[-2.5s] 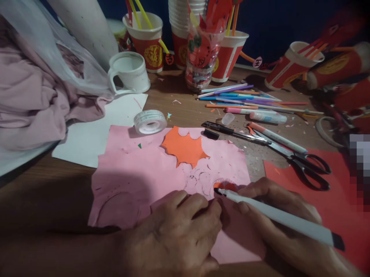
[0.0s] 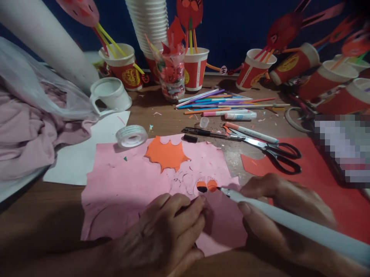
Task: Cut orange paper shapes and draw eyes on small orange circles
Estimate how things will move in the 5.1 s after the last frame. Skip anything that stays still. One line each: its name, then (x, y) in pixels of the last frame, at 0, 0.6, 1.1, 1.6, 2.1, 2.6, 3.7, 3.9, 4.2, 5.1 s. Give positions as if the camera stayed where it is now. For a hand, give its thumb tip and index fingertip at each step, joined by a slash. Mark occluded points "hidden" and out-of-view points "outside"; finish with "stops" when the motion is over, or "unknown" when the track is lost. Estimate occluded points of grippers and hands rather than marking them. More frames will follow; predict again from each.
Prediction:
white marker with black tip: (298, 225) (261, 211) (259, 211) (260, 214) (257, 215) (253, 214) (249, 211) (247, 210) (250, 214) (264, 195)
right hand: (243, 200)/(243, 201) (218, 192)/(222, 199) (218, 193)/(223, 199) (219, 195)/(224, 201) (215, 198)/(219, 202) (213, 197)/(217, 202) (211, 196)/(215, 198) (210, 196)/(214, 199) (212, 198)/(215, 200) (235, 188)/(237, 187)

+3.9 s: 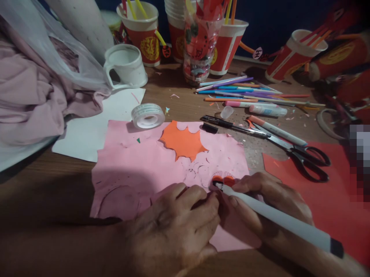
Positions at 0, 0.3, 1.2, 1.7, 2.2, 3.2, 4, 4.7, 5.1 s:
white marker with black tip: (277, 215) (281, 220) (306, 203) (287, 216) (286, 217) (288, 216) (302, 214) (303, 227) (285, 232)
left hand: (220, 242)/(219, 217) (221, 243)/(220, 217) (222, 243)/(222, 217) (220, 245)/(217, 221) (220, 244)/(220, 216) (219, 243)/(220, 216) (219, 244)/(220, 218) (217, 240)/(227, 213) (210, 230)/(215, 213)
right hand: (231, 193)/(234, 196) (232, 195)/(235, 198) (264, 189)/(267, 188) (238, 196)/(242, 198) (236, 196)/(241, 199) (240, 197)/(244, 201) (250, 193)/(251, 194) (257, 194)/(253, 191) (255, 207)/(241, 204)

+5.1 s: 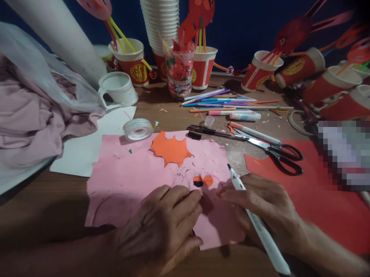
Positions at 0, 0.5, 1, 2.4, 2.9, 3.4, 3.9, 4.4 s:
white marker with black tip: (258, 220) (249, 226) (261, 220) (236, 192) (237, 193) stops
left hand: (199, 229)/(204, 213) (205, 238)/(202, 220) (211, 250)/(202, 222) (216, 242)/(202, 216) (218, 251)/(202, 217) (213, 240)/(200, 217) (214, 246)/(201, 219) (213, 246)/(202, 217)
right hand: (236, 202)/(221, 201) (229, 206)/(215, 205) (234, 206)/(218, 190) (207, 192)/(205, 189) (206, 194)/(206, 189) (207, 191)/(208, 193) (206, 192)/(207, 189) (207, 192)/(207, 189)

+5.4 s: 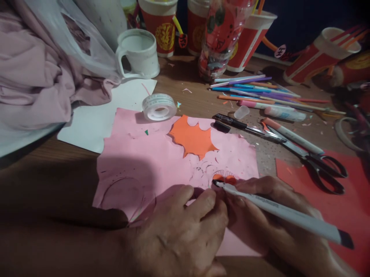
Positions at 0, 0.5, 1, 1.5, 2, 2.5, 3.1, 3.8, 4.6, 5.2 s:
white marker with black tip: (283, 212) (284, 211) (331, 199) (313, 215) (286, 212) (281, 211) (283, 214) (298, 212) (317, 220) (307, 218)
left hand: (235, 260)/(221, 220) (231, 263)/(220, 221) (231, 262)/(230, 212) (231, 262)/(227, 220) (232, 262)/(226, 224) (231, 265)/(224, 221) (230, 264)/(224, 220) (231, 264)/(226, 218) (234, 256)/(230, 213) (232, 259)/(229, 212)
right hand: (234, 194)/(236, 195) (234, 196)/(236, 196) (282, 182)/(284, 180) (260, 198)/(262, 197) (241, 199)/(241, 200) (238, 197)/(239, 199) (240, 197)/(242, 201) (253, 195)/(258, 200) (260, 193)/(262, 191) (251, 193)/(256, 200)

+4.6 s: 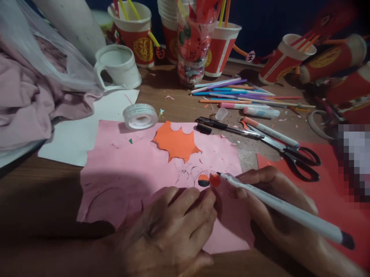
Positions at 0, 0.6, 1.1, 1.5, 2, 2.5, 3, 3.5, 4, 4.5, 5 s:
white marker with black tip: (284, 207) (277, 206) (274, 206) (278, 208) (282, 209) (285, 206) (275, 207) (280, 204) (284, 203) (286, 203) (287, 203)
right hand: (238, 188)/(241, 186) (231, 189)/(235, 195) (229, 189)/(234, 195) (231, 191)/(239, 201) (237, 192)/(243, 201) (238, 188)/(244, 197) (230, 189)/(237, 196) (234, 186)/(241, 195) (237, 185)/(243, 195) (238, 184)/(245, 194) (239, 184)/(248, 194)

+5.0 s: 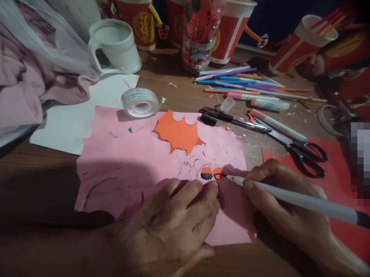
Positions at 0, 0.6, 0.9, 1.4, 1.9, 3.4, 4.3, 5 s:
right hand: (244, 178)/(253, 189) (245, 180)/(252, 192) (244, 184)/(252, 196) (244, 180)/(252, 193) (243, 181)/(252, 193) (244, 179)/(252, 189) (242, 180)/(249, 190) (241, 182)/(247, 192)

